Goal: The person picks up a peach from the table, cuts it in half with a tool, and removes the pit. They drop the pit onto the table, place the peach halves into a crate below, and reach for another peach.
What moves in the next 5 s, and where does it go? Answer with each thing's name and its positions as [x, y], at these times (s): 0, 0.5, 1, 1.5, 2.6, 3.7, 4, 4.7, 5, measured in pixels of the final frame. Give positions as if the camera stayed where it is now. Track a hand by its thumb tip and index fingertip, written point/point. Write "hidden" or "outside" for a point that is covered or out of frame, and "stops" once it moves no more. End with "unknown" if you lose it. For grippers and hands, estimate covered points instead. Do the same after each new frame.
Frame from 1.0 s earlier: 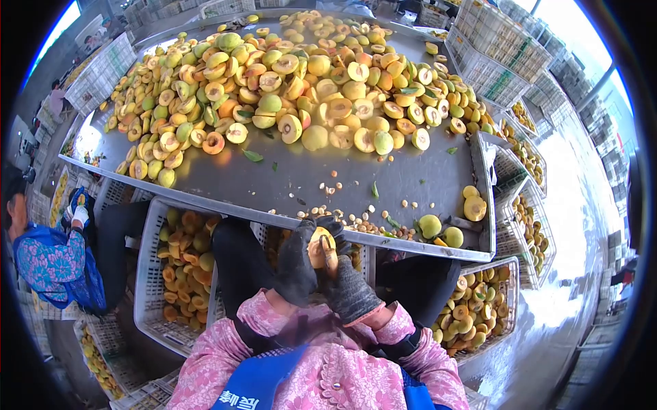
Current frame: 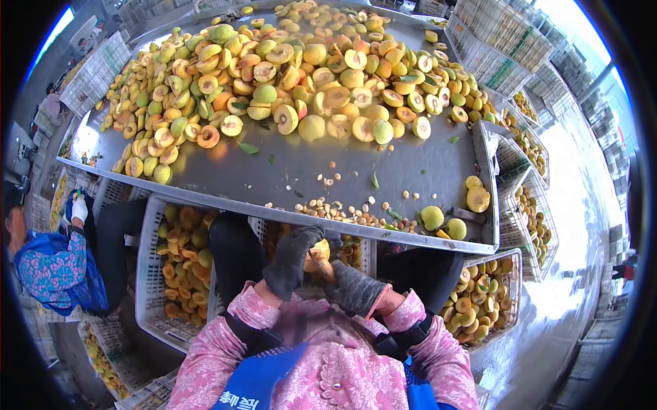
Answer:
yellow-orange peach half: [319, 251] [317, 252] [240, 246] hidden hidden hidden hidden hidden hidden
wooden-handled pitting tool: [324, 268] [318, 271] [332, 266] [336, 267] [366, 224] [346, 253] [344, 253] [331, 253] [329, 252]
yellow-green peach half: [286, 119] [286, 119] [286, 119] [286, 119] [337, 226] [323, 242] [328, 244] [322, 240] [321, 239]
left hand: [318, 249]/[321, 236] [318, 248]/[319, 234] [239, 230]/[245, 215] [266, 124]/[274, 100] [340, 238]/[344, 216] [334, 242]/[334, 216] [332, 233]/[338, 215] [311, 223]/[330, 216] [321, 229]/[326, 216]
right hand: [323, 288]/[317, 265] [319, 290]/[305, 281] [329, 291]/[328, 286] [334, 284]/[341, 274] [347, 238]/[355, 229] [339, 280]/[342, 264] [336, 273]/[329, 251] [318, 280]/[319, 248] [316, 271]/[317, 246]

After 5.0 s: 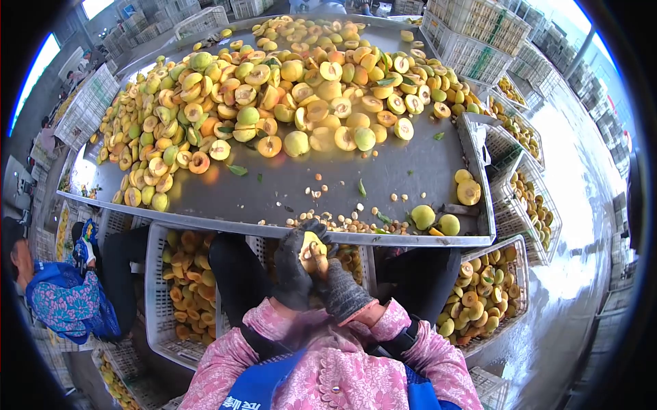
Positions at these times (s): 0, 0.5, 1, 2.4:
wooden-handled pitting tool: [320, 261] [314, 273] [306, 277] hidden
yellow-green peach half: [311, 250] [305, 261] [297, 265] [302, 259]
left hand: [309, 241]/[314, 227] [308, 257]/[307, 241] [302, 263]/[301, 248] [301, 252]/[303, 246]
right hand: [310, 281]/[309, 256] [310, 295]/[305, 272] [294, 300]/[303, 287] [298, 295]/[298, 292]

